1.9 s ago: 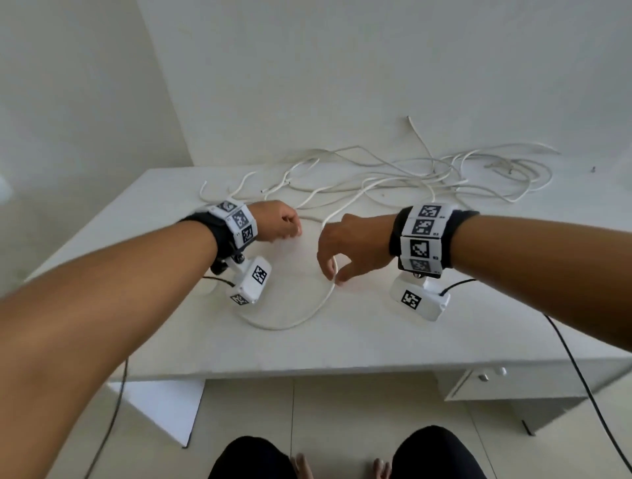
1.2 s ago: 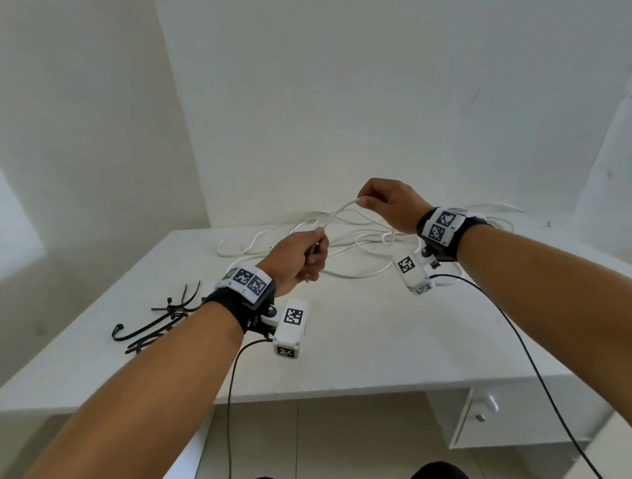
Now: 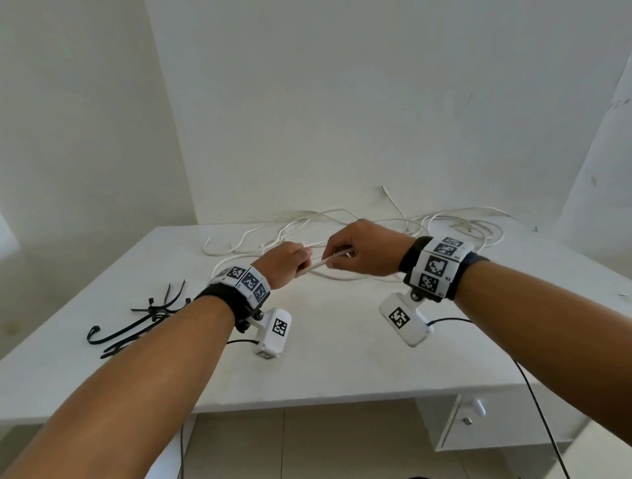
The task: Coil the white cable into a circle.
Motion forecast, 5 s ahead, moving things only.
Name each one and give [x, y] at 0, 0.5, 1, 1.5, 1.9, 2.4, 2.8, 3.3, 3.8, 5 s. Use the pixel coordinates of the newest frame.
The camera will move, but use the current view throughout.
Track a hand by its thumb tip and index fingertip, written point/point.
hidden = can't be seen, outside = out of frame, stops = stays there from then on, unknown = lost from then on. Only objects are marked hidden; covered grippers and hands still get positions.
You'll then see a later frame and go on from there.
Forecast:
white cable: [341, 259] [341, 235] [336, 233] [310, 256] [320, 279] [335, 247] [331, 227] [314, 205] [309, 267] [326, 264]
left hand: [309, 248]/[302, 270] [315, 241]/[308, 264] [326, 213]/[322, 241] [304, 202]/[311, 222] [317, 259]/[316, 269] [333, 249]/[313, 267] [321, 219]/[311, 246] [289, 176]/[297, 210] [301, 204]/[307, 244] [331, 249]/[323, 278]
right hand: [329, 260]/[327, 262] [335, 229]/[335, 228] [331, 219]/[332, 242] [308, 266]/[322, 287] [322, 278]/[317, 279] [338, 242]/[338, 241] [340, 222]/[331, 235] [332, 228]/[317, 239] [314, 280]/[305, 277] [328, 263]/[338, 256]

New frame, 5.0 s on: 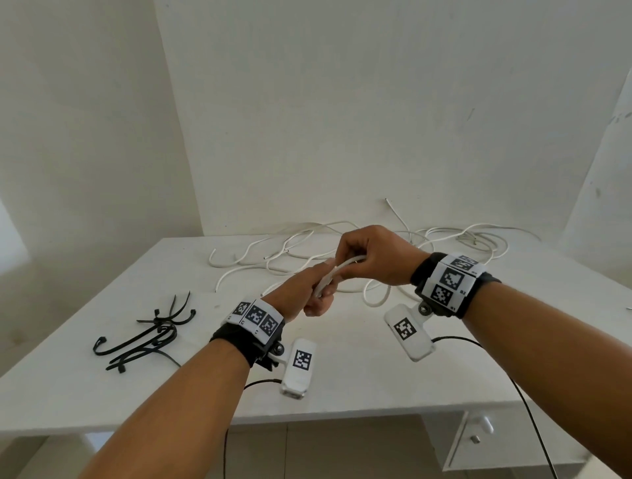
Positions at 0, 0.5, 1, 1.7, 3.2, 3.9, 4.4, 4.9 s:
white cable: [330, 276] [332, 238] [325, 248] [304, 255] [337, 264] [302, 237] [324, 285] [333, 272]
left hand: [335, 261]/[328, 290] [321, 225]/[317, 260] [329, 221]/[331, 254] [310, 229]/[320, 241] [322, 226]/[327, 253] [306, 224]/[310, 241] [325, 266]/[318, 292] [330, 253]/[321, 281]
right hand: [333, 275]/[342, 268] [344, 237]/[337, 253] [336, 252]/[338, 281] [323, 308]/[313, 302] [341, 233]/[339, 245] [321, 286]/[318, 285] [327, 288]/[329, 288] [345, 249]/[346, 252]

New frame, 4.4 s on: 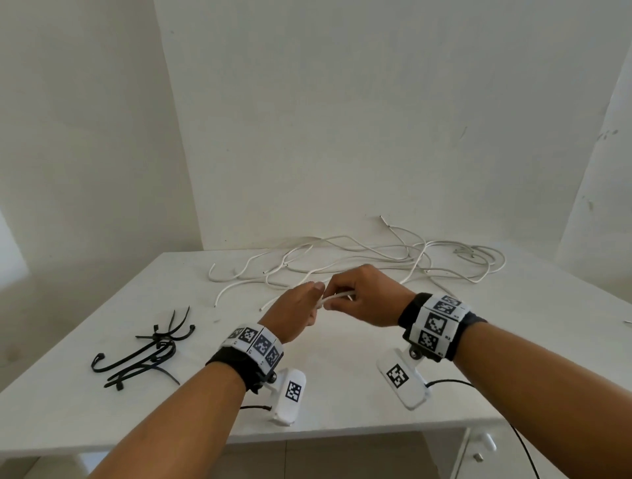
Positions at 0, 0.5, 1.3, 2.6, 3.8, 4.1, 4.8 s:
white cable: [323, 299] [331, 287] [310, 254] [339, 270] [321, 283] [331, 296] [333, 299]
left hand: [323, 281]/[317, 306] [328, 268]/[320, 296] [286, 214]/[305, 234] [342, 244]/[335, 264] [322, 268]/[312, 278] [336, 297]/[316, 307] [335, 259]/[336, 290]
right hand: [325, 303]/[328, 303] [343, 264]/[344, 266] [318, 288]/[316, 306] [348, 249]/[345, 258] [335, 279]/[336, 281] [358, 249]/[358, 251] [333, 287]/[334, 287]

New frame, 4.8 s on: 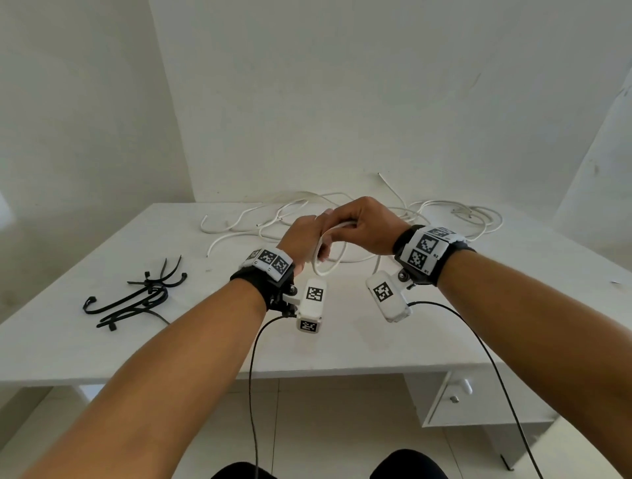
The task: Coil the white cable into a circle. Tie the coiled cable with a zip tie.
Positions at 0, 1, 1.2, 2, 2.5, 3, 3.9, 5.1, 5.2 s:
white cable: [327, 249] [343, 250] [343, 257] [318, 215] [309, 201] [325, 218] [334, 240] [296, 216] [281, 212]
left hand: [330, 209]/[330, 240] [348, 244]/[348, 247] [344, 236]/[342, 252] [294, 183]/[303, 204] [325, 191]/[318, 210] [340, 202]/[333, 222] [336, 199]/[339, 217] [285, 177]/[297, 193] [265, 176]/[281, 179]
right hand: [327, 237]/[327, 237] [340, 248]/[349, 240] [339, 247]/[354, 248] [338, 242]/[331, 245] [323, 245]/[334, 255] [320, 239]/[333, 237] [335, 204]/[329, 186] [300, 181]/[294, 180] [284, 174]/[277, 177]

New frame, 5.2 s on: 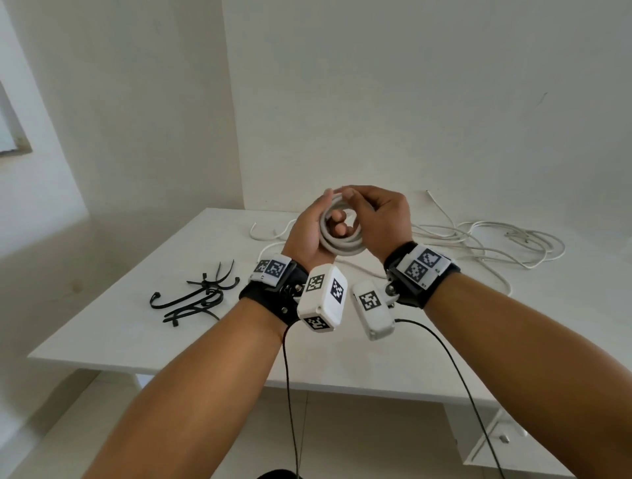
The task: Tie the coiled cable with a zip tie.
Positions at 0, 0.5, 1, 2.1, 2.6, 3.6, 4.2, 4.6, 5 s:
white cable: [342, 227] [259, 240] [201, 257] [318, 261] [382, 265] [376, 271] [372, 266] [378, 276] [373, 275]
white zip tie: hidden hidden [247, 311] [358, 262] [388, 244] [374, 256] [362, 242] [382, 252] [380, 248]
left hand: [330, 191]/[345, 196] [244, 208]/[250, 224] [189, 230]/[201, 232] [313, 235]/[322, 238] [375, 241]/[385, 247] [370, 251]/[380, 255] [361, 243]/[366, 247] [375, 249]/[377, 257] [373, 248]/[374, 252]
right hand: [348, 191]/[341, 193] [262, 211]/[258, 213] [236, 271]/[250, 275] [362, 266]/[364, 268] [386, 252]/[388, 253] [379, 243]/[371, 256] [366, 250]/[372, 257] [378, 239]/[381, 243] [380, 236]/[386, 245]

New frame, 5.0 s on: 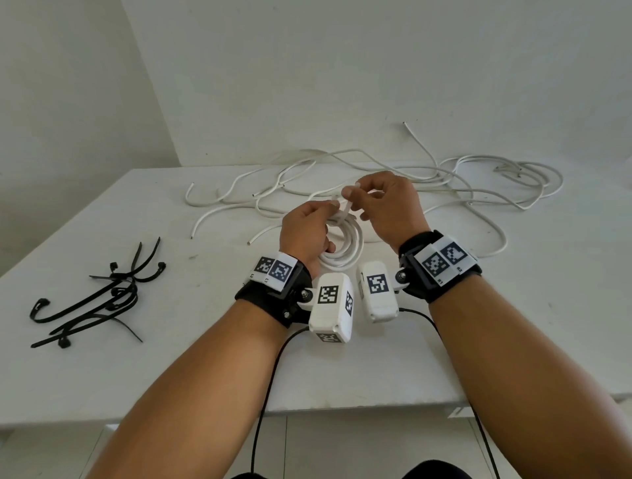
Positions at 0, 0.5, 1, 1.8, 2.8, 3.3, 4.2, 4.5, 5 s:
white cable: [339, 242] [334, 237] [333, 241] [326, 230] [328, 234] [327, 233] [324, 223] [324, 215] [326, 217]
white zip tie: [344, 206] [329, 196] [341, 202] [327, 198] [331, 201] [332, 199] [336, 202] [342, 201] [342, 200]
left hand: [335, 206]/[338, 211] [325, 203]/[327, 211] [341, 197]/[341, 204] [322, 190]/[324, 195] [329, 195]/[329, 201] [326, 193]/[326, 199] [333, 193]/[328, 197] [342, 200]/[337, 197] [343, 203]/[339, 201]
right hand: [344, 190]/[352, 200] [341, 197]/[330, 182] [341, 199]/[342, 197] [336, 194]/[335, 191] [334, 199]/[339, 198] [332, 198]/[346, 201] [344, 198]/[339, 202] [346, 201]/[352, 200] [345, 198]/[357, 202]

